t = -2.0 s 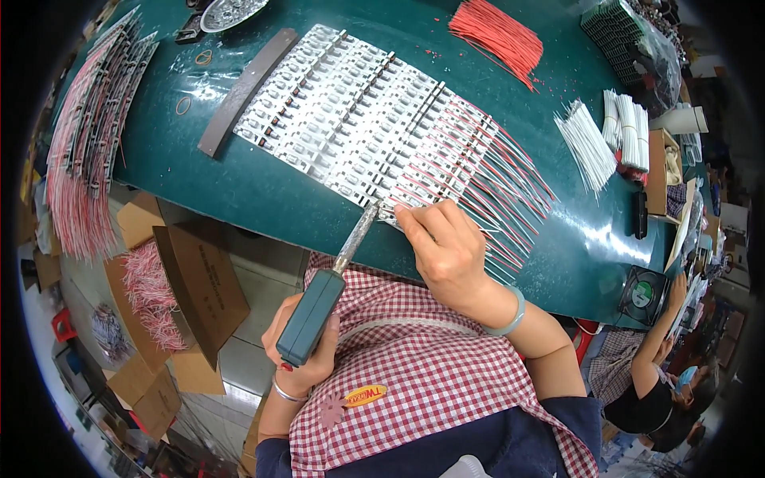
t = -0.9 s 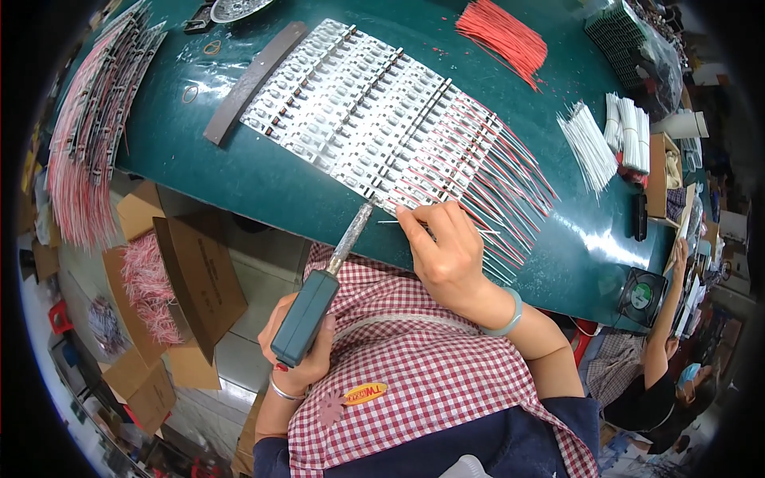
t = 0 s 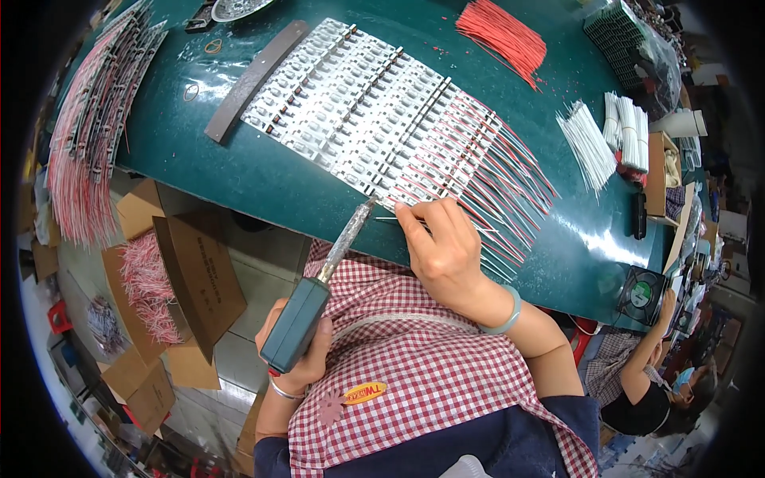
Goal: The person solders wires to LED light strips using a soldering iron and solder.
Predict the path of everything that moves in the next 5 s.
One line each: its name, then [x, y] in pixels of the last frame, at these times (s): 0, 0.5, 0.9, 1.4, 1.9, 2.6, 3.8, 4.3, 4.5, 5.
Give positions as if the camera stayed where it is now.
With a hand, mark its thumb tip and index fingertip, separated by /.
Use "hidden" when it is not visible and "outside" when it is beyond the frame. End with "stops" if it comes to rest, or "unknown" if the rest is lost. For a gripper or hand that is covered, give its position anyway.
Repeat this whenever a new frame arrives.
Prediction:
dark green soldering gun: [302, 313] [277, 276] [266, 260] [255, 234] [253, 183] [331, 139] [320, 152] [333, 151] [332, 153] [323, 154]
bunch of white wires: hidden hidden [578, 141] [582, 140] [556, 107] [473, 98] stops
left hand: [324, 325]/[314, 311] [299, 296]/[284, 274] [291, 277]/[273, 253] [282, 254]/[259, 223] [287, 209]/[261, 170] [348, 163]/[335, 144] [338, 174]/[325, 151] [343, 175]/[336, 158] [343, 174]/[335, 162] [339, 175]/[330, 156]
right hand: [412, 229]/[404, 206] [559, 149]/[562, 133] [578, 145]/[577, 138] [591, 137]/[586, 124] [513, 113]/[509, 109] [436, 103]/[421, 76] [430, 103]/[420, 75] [427, 110]/[415, 79] stops

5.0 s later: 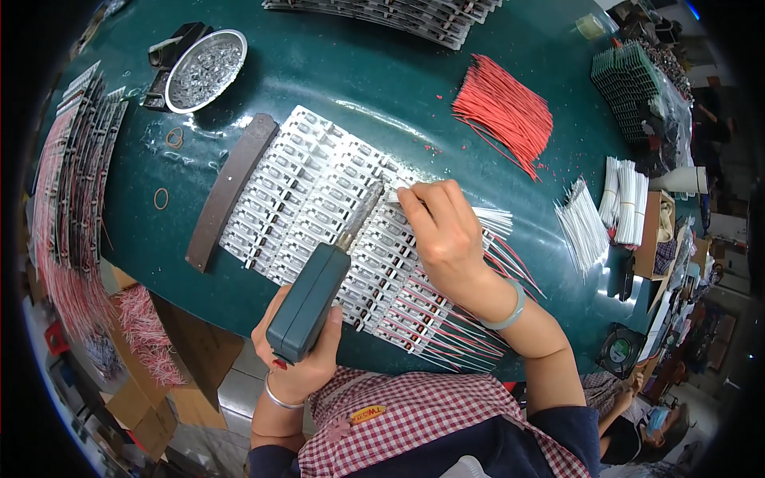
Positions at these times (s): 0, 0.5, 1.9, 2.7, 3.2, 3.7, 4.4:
dark green soldering gun: [314, 290] [314, 299] [312, 308] [298, 317] [306, 319] [306, 321] [298, 330]
bunch of white wires: [463, 214] [458, 219] [451, 227] [450, 228] [443, 234] [443, 235] hidden
left hand: [333, 310]/[322, 294] [330, 317]/[319, 302] [326, 327]/[315, 311] [317, 335]/[304, 318] [321, 335]/[310, 321] [321, 337]/[310, 327] [314, 345]/[301, 328]
right hand: [416, 219]/[406, 191] [413, 229]/[400, 199] [404, 240]/[396, 211] [404, 244]/[395, 215] [400, 250]/[388, 220] [398, 249]/[388, 221] unknown

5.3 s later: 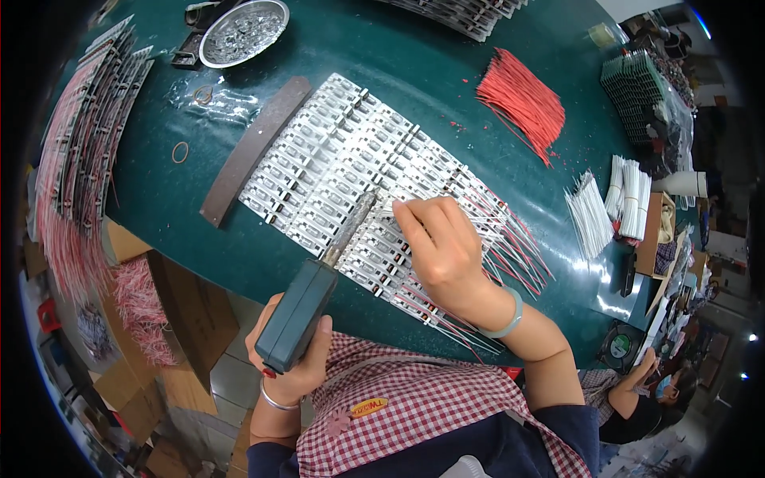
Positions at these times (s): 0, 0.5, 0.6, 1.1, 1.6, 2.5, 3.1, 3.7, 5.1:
dark green soldering gun: [302, 304] [314, 303] [316, 303] [299, 312] [304, 315] [293, 325] [307, 322] [291, 331] [289, 340]
bunch of white wires: [459, 219] [454, 221] [454, 222] [454, 221] [448, 230] [448, 235] [441, 241] [440, 244] [431, 257]
left hand: [323, 319]/[310, 301] [327, 319]/[316, 303] [328, 318]/[316, 305] [320, 326]/[306, 310] [321, 330]/[309, 314] [314, 337]/[302, 323] [318, 338]/[307, 324] [312, 345]/[301, 331] [309, 354]/[297, 339]
right hand: [412, 234]/[403, 204] [408, 239]/[398, 207] [409, 238]/[398, 207] [407, 237]/[399, 209] [401, 248]/[392, 218] [401, 249]/[391, 220] [394, 254]/[385, 226] [394, 255]/[385, 229] [385, 270]/[375, 245]

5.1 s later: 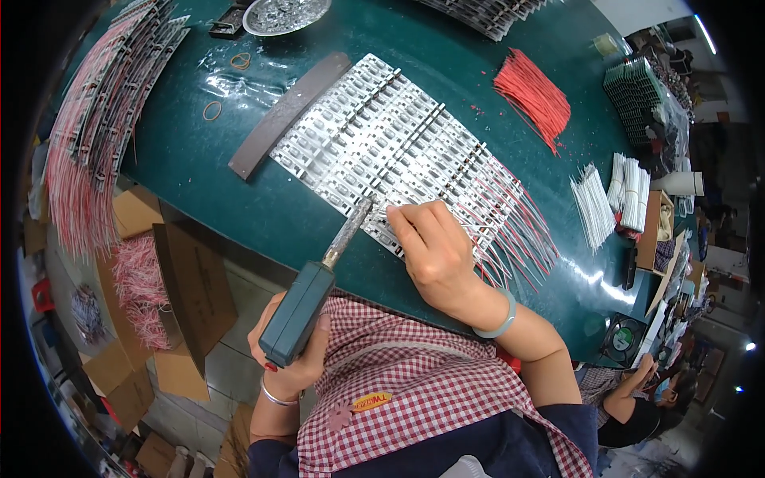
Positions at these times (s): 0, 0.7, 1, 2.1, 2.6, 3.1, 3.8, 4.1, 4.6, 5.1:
dark green soldering gun: [302, 304] [307, 305] [293, 312] [302, 311] [292, 317] [299, 317] [280, 321] [260, 306] [242, 280] [247, 275]
bunch of white wires: [451, 223] [445, 227] [443, 226] [435, 233] [429, 239] [427, 240] [425, 238] hidden hidden hidden
left hand: [322, 321]/[311, 303] [323, 322]/[313, 311] [315, 326]/[302, 310] [319, 329]/[308, 315] [312, 333]/[299, 317] [315, 334]/[306, 321] [308, 334]/[294, 316] [289, 323]/[272, 303] [275, 300]/[257, 278] [294, 296]/[268, 267]
right hand: [406, 236]/[399, 208] [403, 238]/[395, 210] [402, 237]/[396, 209] [397, 245]/[389, 216] [396, 252]/[385, 224] [393, 253]/[382, 226] [391, 252]/[381, 224] [382, 254]/[380, 237] [545, 196]/[550, 185] unknown

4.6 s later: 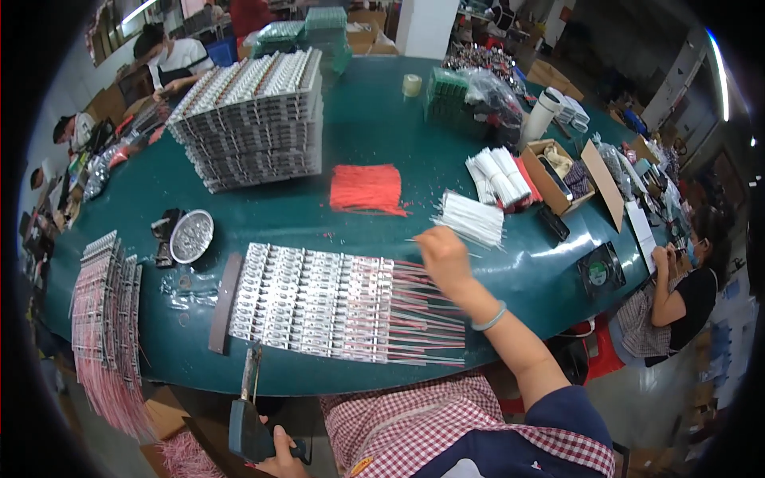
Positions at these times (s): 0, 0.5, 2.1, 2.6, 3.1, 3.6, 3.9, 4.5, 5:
dark green soldering gun: [249, 422] [241, 410] hidden [186, 362] [200, 357] [207, 353] [210, 358] [207, 362] [213, 359]
white LED strip panel: [311, 302] [311, 302] [311, 310] [308, 304] [328, 312] stops
left hand: [278, 428]/[259, 418] [277, 414]/[253, 402] unknown
right hand: [418, 251]/[413, 241] [554, 467]/outside [330, 353]/[312, 338] [335, 365]/[323, 355] [359, 373]/[344, 363] [363, 225]/[359, 217] [363, 217]/[362, 213] [366, 204]/[359, 200] [364, 236]/[361, 236]

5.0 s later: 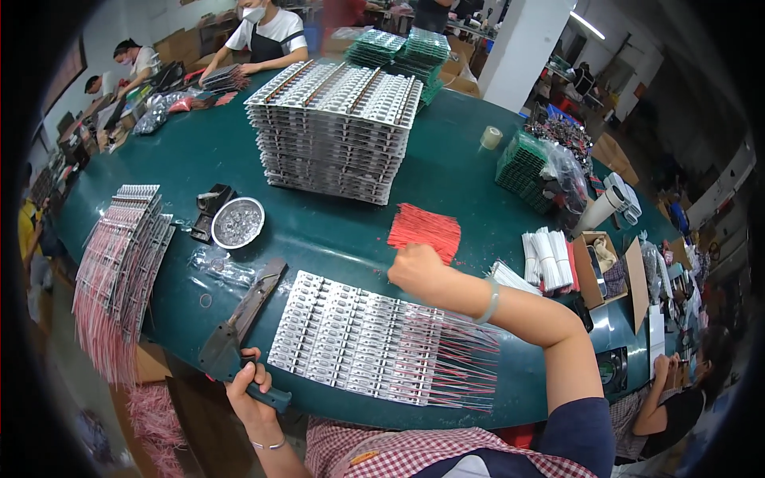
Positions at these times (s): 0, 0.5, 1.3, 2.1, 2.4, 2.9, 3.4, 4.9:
dark green soldering gun: [229, 345] [228, 345] [241, 339] [297, 341] [290, 342] [287, 332] [287, 329] [295, 342]
bunch of red wires: [423, 256] [427, 261] [439, 258] [438, 266] [431, 275] [378, 326] [356, 353] [422, 288]
left hand: [249, 367]/[246, 351] [250, 369]/[244, 350] [263, 363]/[255, 344] [329, 362]/[309, 339] [321, 361]/[293, 336] [316, 352]/[288, 328] [313, 349]/[295, 332] [324, 360]/[300, 336]
right hand: [410, 277]/[408, 276] [409, 280]/[409, 277] [418, 282]/[418, 279] [414, 274]/[408, 264] [405, 294]/[410, 290] [358, 324]/[347, 318] [342, 359]/[330, 350] [402, 289]/[392, 285]

